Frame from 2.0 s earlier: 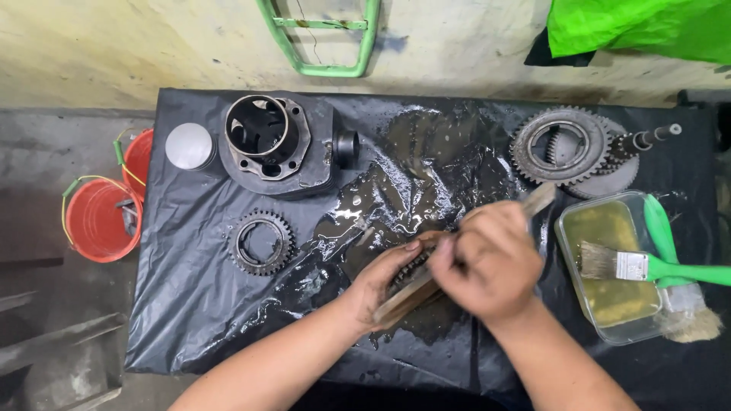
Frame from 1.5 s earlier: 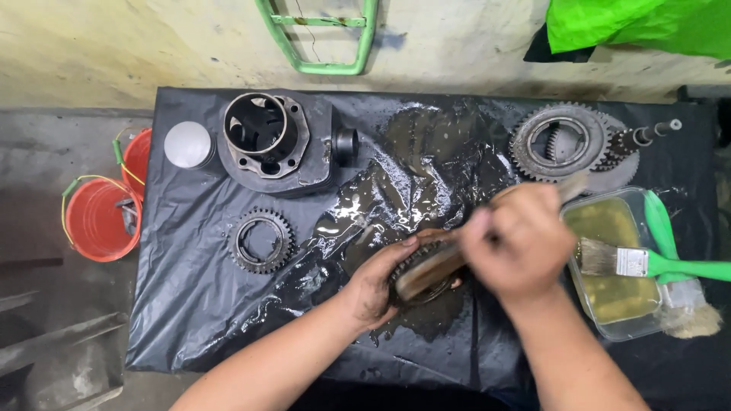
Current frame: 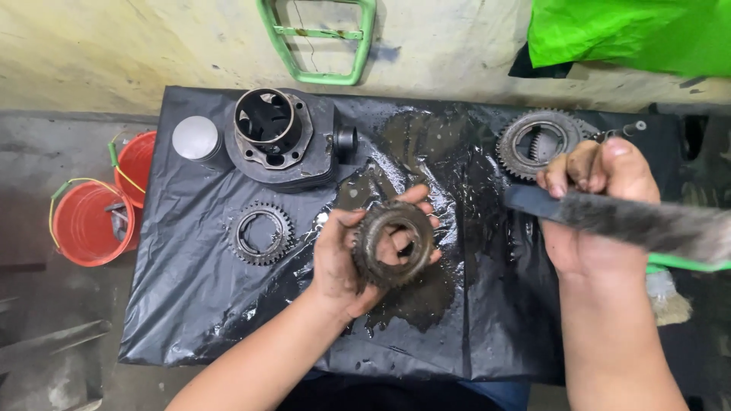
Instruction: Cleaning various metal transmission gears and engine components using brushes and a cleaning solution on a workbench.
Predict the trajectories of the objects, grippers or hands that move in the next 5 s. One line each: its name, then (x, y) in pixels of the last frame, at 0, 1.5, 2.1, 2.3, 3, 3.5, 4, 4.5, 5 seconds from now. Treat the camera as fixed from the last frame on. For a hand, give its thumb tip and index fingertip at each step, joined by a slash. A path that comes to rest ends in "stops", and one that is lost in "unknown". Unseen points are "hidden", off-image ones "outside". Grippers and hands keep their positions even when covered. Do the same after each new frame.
oily brown ring gear: (394, 243) (394, 201) (394, 205) (392, 204) (405, 233) (415, 221) (413, 224) (403, 225) (412, 221)
wire brush with blue-grey handle: (617, 219) (520, 173) (513, 188) (524, 176) (450, 201) (489, 172) (465, 187) (448, 201) (485, 176)
left hand: (362, 207)/(423, 194) (357, 177)/(412, 154) (355, 167)/(422, 161) (356, 168)/(419, 162) (384, 196)/(428, 193) (389, 186)/(441, 186) (390, 203)/(426, 202) (390, 191)/(416, 206) (391, 190)/(439, 181)
right hand: (608, 143)/(603, 190) (516, 142)/(501, 146) (534, 141)/(493, 152) (525, 146)/(487, 148) (423, 184)/(437, 197) (482, 146)/(497, 171) (456, 164)/(467, 191) (427, 188)/(442, 207) (487, 150)/(492, 177)

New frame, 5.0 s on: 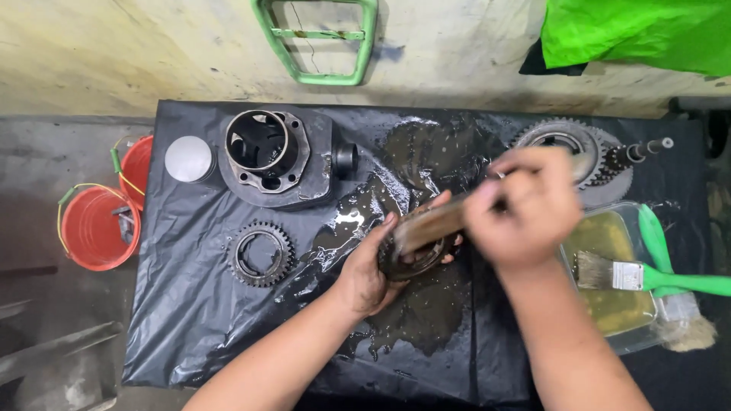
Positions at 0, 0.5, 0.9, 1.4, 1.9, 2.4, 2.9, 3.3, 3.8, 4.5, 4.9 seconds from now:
oily brown ring gear: (416, 243) (417, 242) (414, 242) (410, 242) (406, 245) (412, 250) (408, 243) stops
wire brush with blue-grey handle: (493, 201) (507, 195) (503, 196) (471, 214) (447, 225) (467, 217) (500, 194) (493, 196) (486, 205) (504, 196) (494, 200)
left hand: (392, 212)/(444, 198) (393, 216)/(448, 203) (387, 211)/(446, 198) (384, 210)/(442, 198) (404, 241)/(427, 215) (396, 208)/(432, 225) (379, 207)/(439, 196) (371, 201)/(427, 185) (378, 195)/(434, 188) (382, 195)/(440, 181) (385, 204)/(441, 194)
right hand: (496, 173)/(501, 201) (511, 170)/(519, 200) (508, 171)/(515, 200) (468, 191)/(476, 218) (431, 209)/(442, 233) (458, 195)/(466, 220) (501, 164)/(510, 192) (492, 171)/(506, 196) (479, 186)/(484, 202) (499, 172)/(510, 196) (494, 175)/(505, 199)

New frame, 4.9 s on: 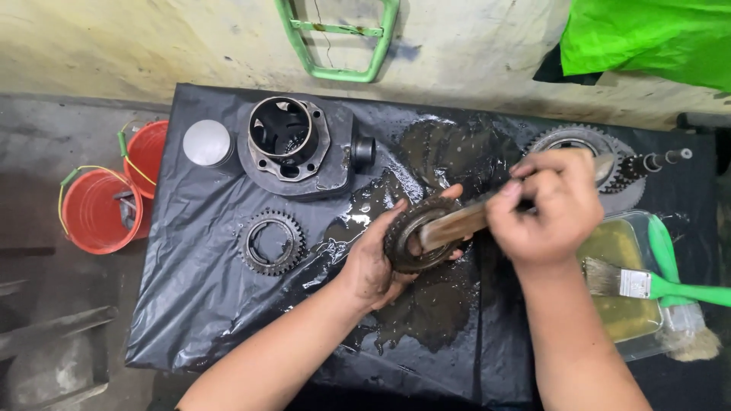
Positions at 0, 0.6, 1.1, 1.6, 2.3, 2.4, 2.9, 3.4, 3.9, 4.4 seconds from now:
wire brush with blue-grey handle: (515, 201) (508, 201) (514, 196) (483, 217) (530, 193) (498, 209) (474, 228) (491, 210) (525, 194) (513, 200)
left hand: (405, 200)/(459, 193) (399, 202)/(450, 191) (413, 203)/(460, 200) (404, 205)/(435, 207) (394, 243)/(453, 211) (390, 243)/(430, 205) (413, 212)/(438, 222) (399, 217)/(445, 215) (404, 208)/(446, 202) (408, 206)/(444, 214)
right hand: (517, 177)/(526, 200) (505, 175)/(515, 203) (514, 165)/(524, 195) (486, 187)/(482, 213) (538, 162)/(544, 187) (510, 183)/(502, 196) (464, 205)/(480, 232) (502, 184)/(498, 201) (533, 161)/(535, 190) (527, 170)/(530, 198)

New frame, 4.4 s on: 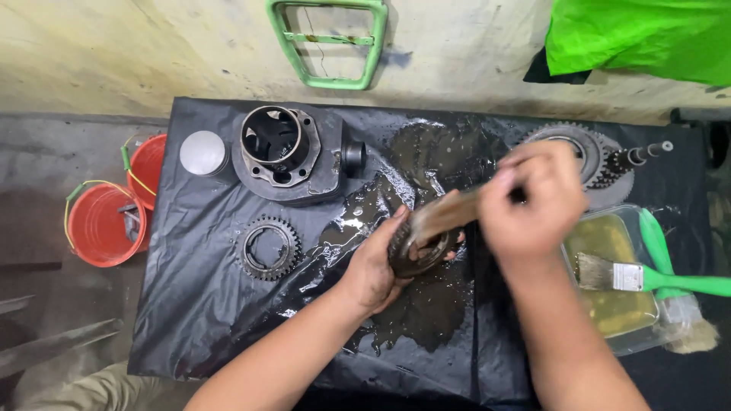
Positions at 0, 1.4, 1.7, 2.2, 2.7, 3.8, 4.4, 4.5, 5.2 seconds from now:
oily brown ring gear: (424, 241) (410, 241) (423, 239) (417, 238) (406, 237) (416, 236) (410, 237) (411, 233) (416, 238)
wire brush with blue-grey handle: (498, 194) (448, 234) (495, 203) (462, 222) (447, 237) (504, 200) (491, 210) (514, 192) (529, 187)
left hand: (399, 204)/(436, 212) (408, 212)/(435, 216) (415, 187)/(455, 209) (401, 228)/(435, 216) (397, 224)/(425, 218) (391, 203)/(446, 189) (386, 199)/(441, 192) (384, 201)/(439, 191) (392, 201)/(447, 194)
right hand: (510, 163)/(514, 192) (431, 214)/(442, 237) (509, 170)/(510, 200) (462, 196)/(462, 226) (433, 215)/(446, 239) (510, 170)/(513, 196) (481, 187)/(490, 213) (513, 166)/(523, 193) (541, 158)/(542, 184)

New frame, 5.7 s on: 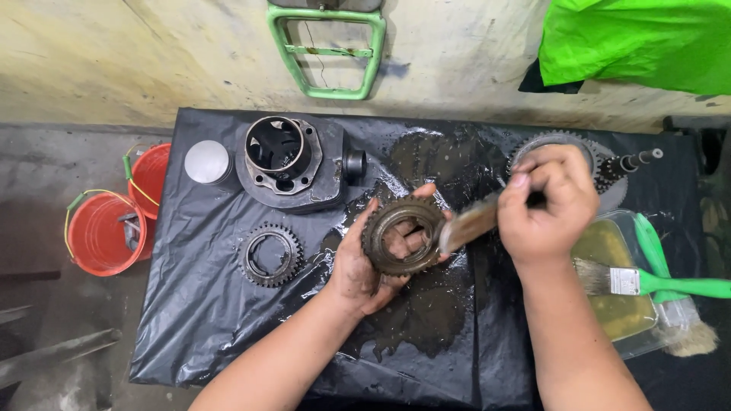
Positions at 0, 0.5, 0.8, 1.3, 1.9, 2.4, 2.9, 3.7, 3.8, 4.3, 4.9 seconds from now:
oily brown ring gear: (403, 235) (397, 230) (415, 245) (418, 251) (414, 242) (408, 239) (405, 238) stops
wire brush with blue-grey handle: (516, 203) (510, 207) (491, 209) (466, 221) (540, 199) (562, 220) (513, 265) (513, 287) (513, 288) (515, 290) (526, 273)
left hand: (377, 198)/(432, 189) (365, 196)/(419, 184) (386, 212)/(442, 199) (389, 216)/(437, 215) (384, 206)/(440, 195) (367, 200)/(434, 190) (363, 200)/(431, 190) (368, 200)/(433, 193) (368, 200)/(433, 193) (363, 200)/(431, 193) (361, 200)/(433, 195)
right hand: (523, 172)/(529, 196) (507, 174)/(516, 200) (495, 175)/(504, 209) (472, 189)/(479, 224) (564, 150)/(562, 191) (561, 157)/(546, 189) (545, 207)/(473, 226) (552, 250)/(486, 223) (541, 256)/(488, 223) (517, 250)/(480, 240) (540, 250)/(508, 214)

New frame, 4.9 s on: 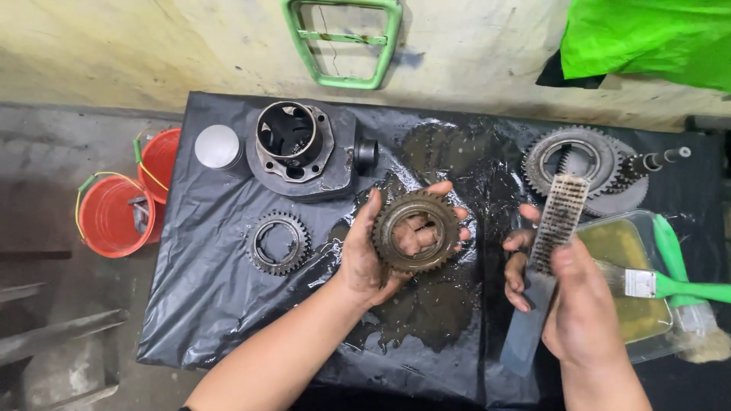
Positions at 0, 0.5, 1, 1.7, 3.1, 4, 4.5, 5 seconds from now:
wire brush with blue-grey handle: (544, 272) (526, 263) (527, 264) (541, 280) stops
green paintbrush with white label: (668, 285) (668, 285) (668, 285) (668, 285) outside outside (719, 266) (724, 274)
right hand: (560, 249)/(525, 211) (507, 267)/(523, 227) (518, 263)/(538, 232) outside (685, 268)/(679, 262) outside/(723, 247) outside/(696, 251) (708, 254)/(700, 254)

